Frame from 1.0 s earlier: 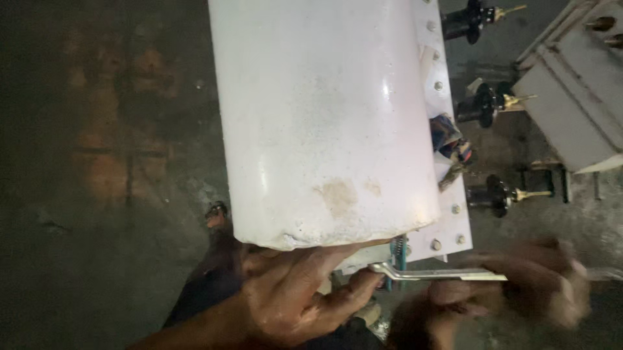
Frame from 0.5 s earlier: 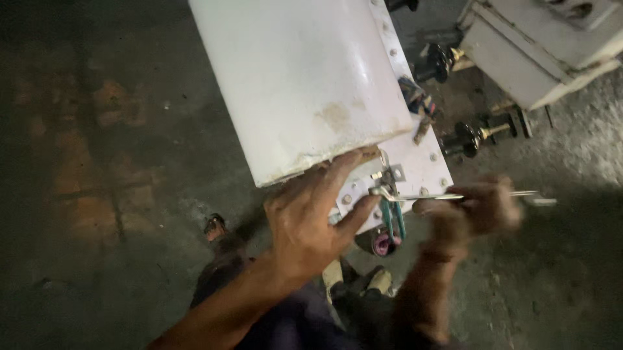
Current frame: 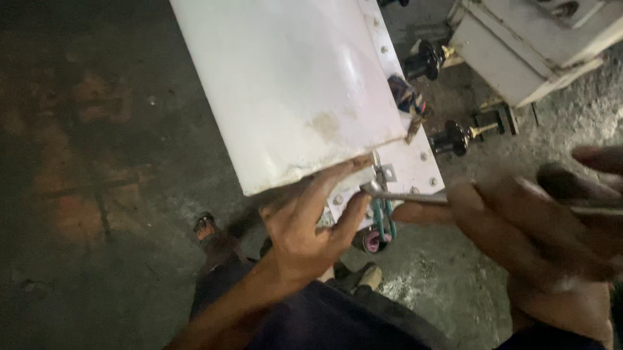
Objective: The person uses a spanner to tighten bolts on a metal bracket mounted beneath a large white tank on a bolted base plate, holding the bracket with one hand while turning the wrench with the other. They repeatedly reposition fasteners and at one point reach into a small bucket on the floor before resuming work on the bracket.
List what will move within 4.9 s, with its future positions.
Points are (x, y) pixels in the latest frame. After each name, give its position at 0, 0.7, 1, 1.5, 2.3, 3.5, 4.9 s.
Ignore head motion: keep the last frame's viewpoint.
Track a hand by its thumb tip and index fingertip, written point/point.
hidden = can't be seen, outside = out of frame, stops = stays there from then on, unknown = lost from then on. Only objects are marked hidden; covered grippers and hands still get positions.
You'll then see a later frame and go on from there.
silver offset ring spanner: (501, 202) (463, 180) (402, 218) (410, 200) (415, 218) (374, 214) (349, 221)
left hand: (367, 189)/(347, 156) (346, 225)/(333, 192) (286, 219)/(288, 200) (308, 201)/(300, 191) (286, 217)/(285, 215) (304, 212)/(297, 200) (295, 194)/(294, 206)
right hand: (464, 221)/(442, 193) (451, 211)/(479, 184) (366, 219)/(400, 212) (347, 205)/(387, 195) (342, 219)/(378, 213) (339, 212)/(370, 211) (351, 227)/(347, 240)

